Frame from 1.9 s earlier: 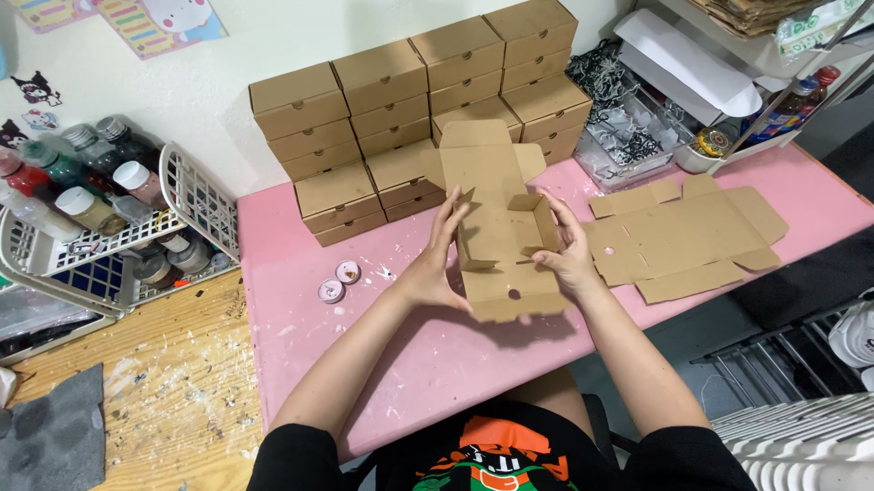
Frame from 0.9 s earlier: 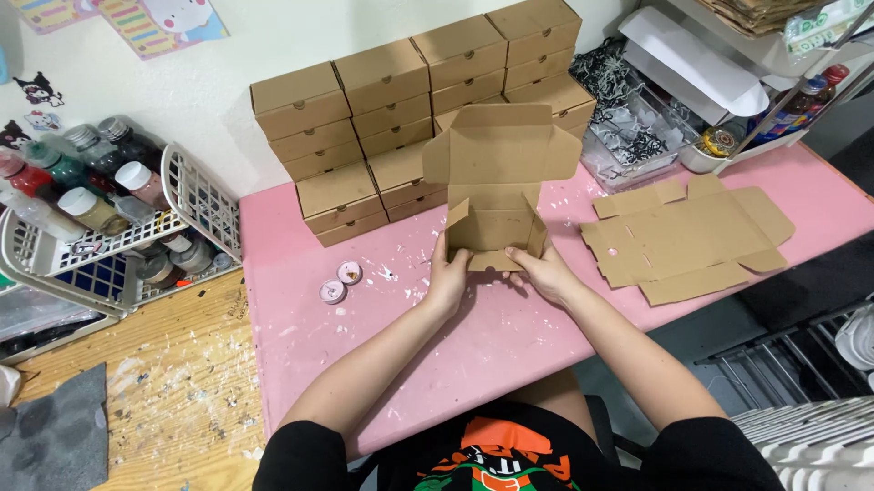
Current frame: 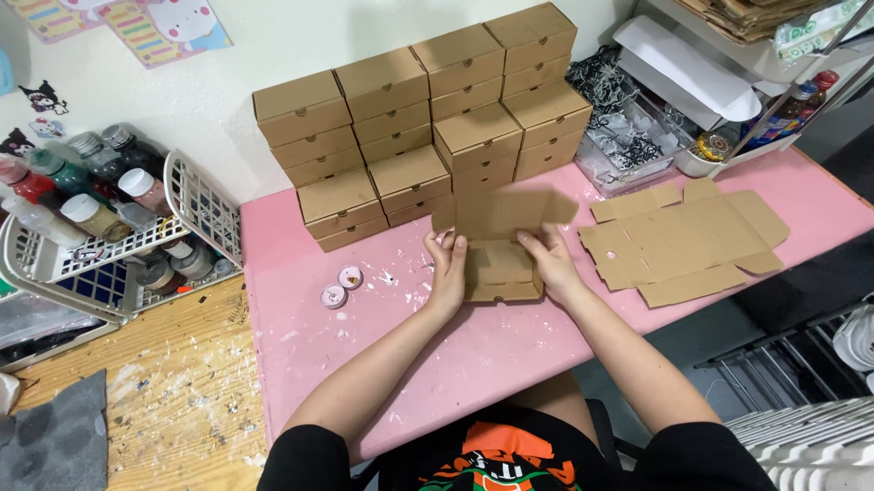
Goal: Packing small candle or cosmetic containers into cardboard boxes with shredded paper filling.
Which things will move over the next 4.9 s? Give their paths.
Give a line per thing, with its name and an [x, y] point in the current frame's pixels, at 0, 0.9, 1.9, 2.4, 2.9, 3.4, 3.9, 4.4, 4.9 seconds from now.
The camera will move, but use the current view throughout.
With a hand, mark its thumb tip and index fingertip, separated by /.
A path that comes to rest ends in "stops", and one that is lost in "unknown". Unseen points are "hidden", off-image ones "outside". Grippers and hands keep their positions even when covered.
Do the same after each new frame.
brown cardboard box: [500, 254] [496, 258] [513, 269] stops
clump of black and white shredded paper: hidden hidden [638, 143] [653, 102] [632, 127] [665, 109] [581, 148] [501, 296] [512, 290]
left hand: [459, 239]/[453, 230] [469, 240]/[453, 225] [602, 203]/[600, 177] [649, 174]/[634, 156] [644, 161]/[637, 135] [679, 131]/[661, 81] [578, 138]/[577, 149] [494, 278]/[515, 255] [535, 265]/[557, 252]
right hand: [524, 238]/[518, 227] [518, 237]/[514, 230] [640, 166]/[650, 147] [670, 82]/[674, 66] [632, 112]/[628, 103] [666, 102]/[672, 76] [614, 128]/[621, 81] [641, 100]/[643, 94] [628, 158]/[629, 116]

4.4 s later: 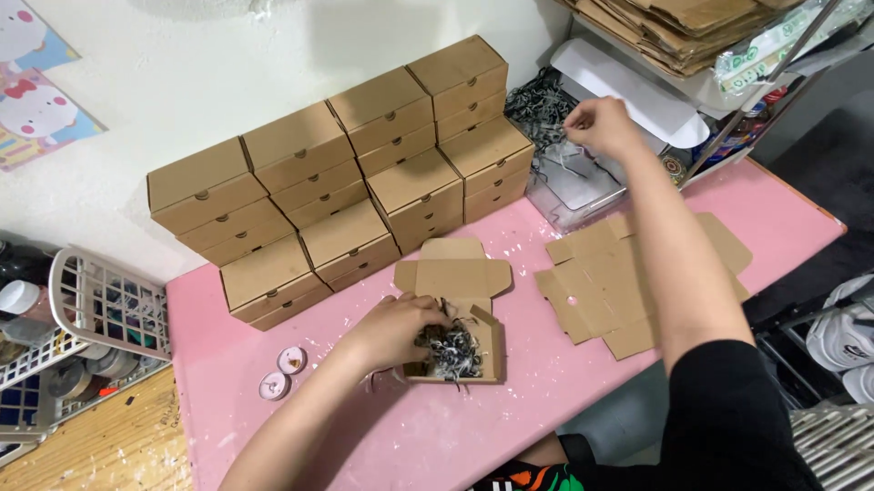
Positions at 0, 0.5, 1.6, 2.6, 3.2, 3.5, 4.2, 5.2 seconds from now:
small clump of black and white shredded paper: hidden hidden [558, 148] [436, 327] [426, 332] [426, 335] [441, 337] hidden
left hand: [425, 358]/[447, 327] [465, 340]/[487, 324] [547, 154]/[557, 149] [417, 331]/[434, 310] [372, 337]/[379, 334] [406, 339]/[413, 318] [440, 383]/[424, 319] [453, 382]/[429, 327]
right hand: [567, 136]/[569, 129] [565, 190]/[561, 148] [572, 174]/[572, 168] [468, 332]/[463, 324] [435, 344]/[426, 306] [439, 343]/[442, 318] [463, 352]/[468, 337] [458, 320]/[451, 316]

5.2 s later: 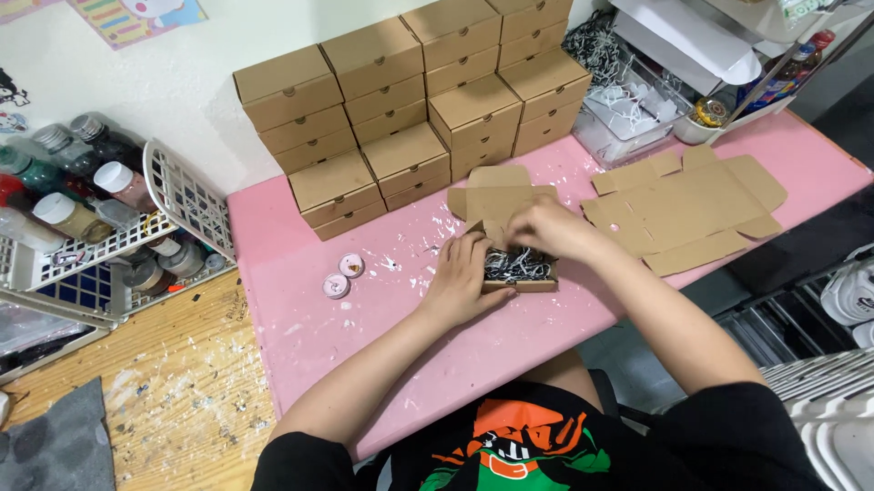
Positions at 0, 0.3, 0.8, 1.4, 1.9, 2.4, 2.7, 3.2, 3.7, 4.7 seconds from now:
small round pink candle: [352, 265] [352, 265] [352, 265] [352, 265] [352, 265] [352, 265] [352, 265] [352, 265] [352, 265] [426, 206]
small clear plastic bag: hidden hidden hidden [614, 111] [510, 164] [457, 280] [442, 287] [431, 267] [402, 238] [416, 247]
left hand: [512, 295]/[492, 243] [517, 299]/[516, 268] [512, 285]/[510, 254] [493, 259]/[501, 239] [471, 219]/[459, 187] [429, 255]/[426, 259] [428, 260]/[427, 236] [425, 241]/[419, 230] [380, 210]/[373, 206] [397, 233]/[388, 225]
right hand: [515, 243]/[508, 239] [565, 228]/[551, 223] [594, 134]/[597, 108] [611, 99]/[614, 96] [530, 167]/[527, 159] [466, 253]/[450, 206] [452, 264]/[453, 254] [445, 260]/[433, 210] [445, 304]/[435, 271] [437, 226]/[417, 189]

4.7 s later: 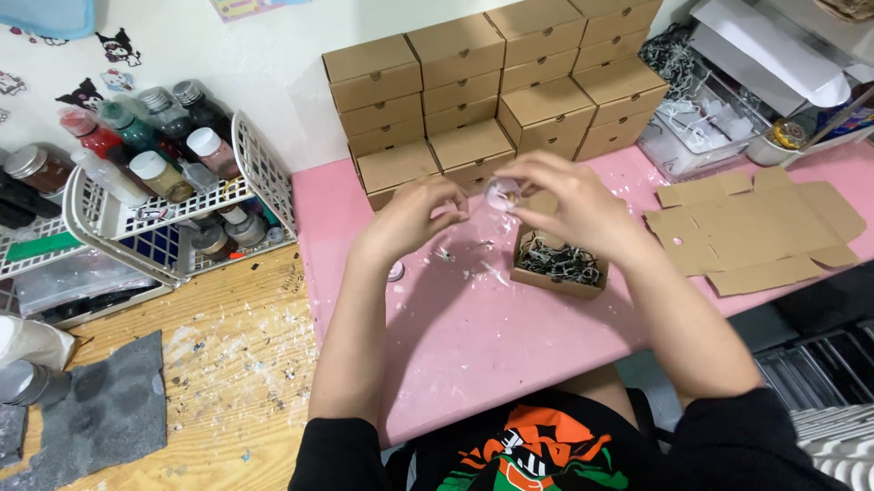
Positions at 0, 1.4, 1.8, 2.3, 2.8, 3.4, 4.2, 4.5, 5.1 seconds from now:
small round pink candle: [503, 194] [546, 227] [576, 236] [555, 262] [565, 267] [556, 246] hidden hidden hidden
small clear plastic bag: [481, 235] [548, 218] [570, 227] [559, 260] [569, 266] [560, 244] hidden hidden hidden
clump of black and white shredded paper: [560, 262] [560, 262] [560, 262] [560, 262] [577, 275] [567, 249] hidden hidden hidden
left hand: [466, 218]/[457, 209] [532, 208]/[526, 195] [534, 274]/[523, 206] [536, 294]/[524, 219] [549, 298]/[542, 223] [545, 274]/[521, 206] [542, 272]/[516, 225] [546, 262]/[523, 214] [539, 256]/[524, 226]
right hand: [512, 214]/[498, 175] [561, 232]/[553, 219] [588, 230]/[583, 197] [585, 236]/[595, 214] [616, 247]/[613, 245] [586, 251]/[593, 223] [615, 248]/[602, 224] [598, 246]/[591, 225] [601, 244]/[583, 239]

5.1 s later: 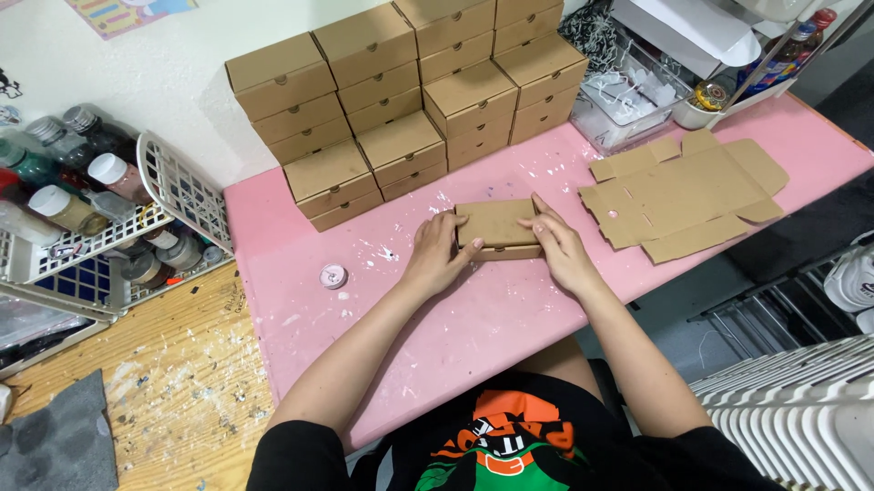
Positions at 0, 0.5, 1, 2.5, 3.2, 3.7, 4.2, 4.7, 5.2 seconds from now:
brown cardboard box: [497, 229] [496, 221] [400, 137] [390, 125] stops
brown cardboard box: [683, 194] [683, 194] [683, 194] [623, 209] [537, 178] [506, 205] [497, 203] [500, 209] [496, 188]
left hand: [479, 245]/[462, 217] [485, 263]/[468, 210] [406, 176]/[372, 133] [528, 198]/[522, 191] [454, 212]/[460, 206] [452, 298]/[434, 186] [463, 244]/[426, 180] [474, 315]/[460, 193] [466, 232]/[430, 185]
right hand: [537, 225]/[521, 222] [519, 246]/[516, 216] [511, 127]/[518, 78] [571, 221]/[570, 216] [580, 208]/[639, 183] [549, 196]/[543, 179] [608, 211]/[550, 163] [528, 227]/[539, 179] [517, 235]/[540, 170]

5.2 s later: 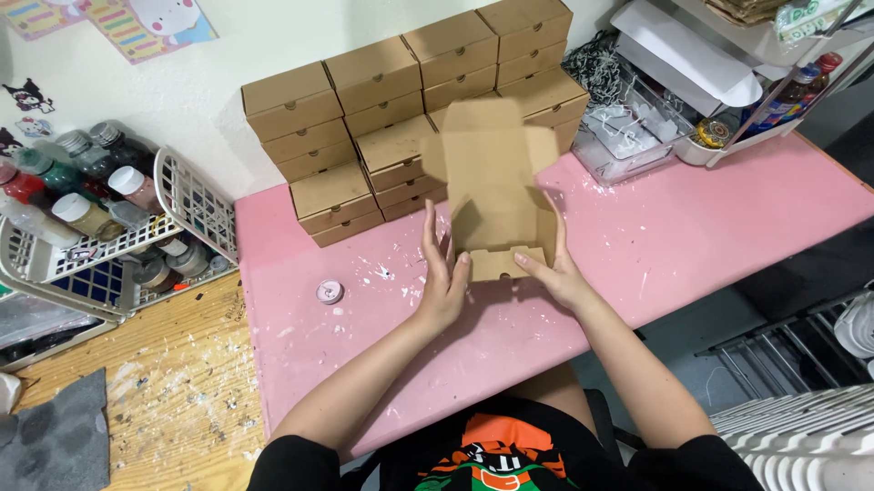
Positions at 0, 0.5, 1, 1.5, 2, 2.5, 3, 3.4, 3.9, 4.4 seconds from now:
brown cardboard box: [497, 215] [497, 212] [494, 217] [518, 216] [508, 238] [504, 271] [503, 252] [504, 255] [516, 245] [532, 253]
left hand: [468, 254]/[436, 207] [470, 255]/[462, 231] [469, 257]/[462, 234] [473, 259]/[458, 216] [471, 235]/[467, 208] [464, 240]/[461, 225] [467, 242]/[462, 225] [468, 238]/[475, 232] [493, 227]/[465, 198] [554, 229]/[555, 205]
right hand: [518, 260]/[545, 197] [514, 251]/[525, 213] [510, 250]/[516, 221] [560, 217]/[529, 206] [550, 225]/[537, 217] [546, 230]/[525, 228] [532, 237]/[522, 223] [536, 229]/[529, 218] [545, 226]/[583, 197] [614, 107]/[618, 53]

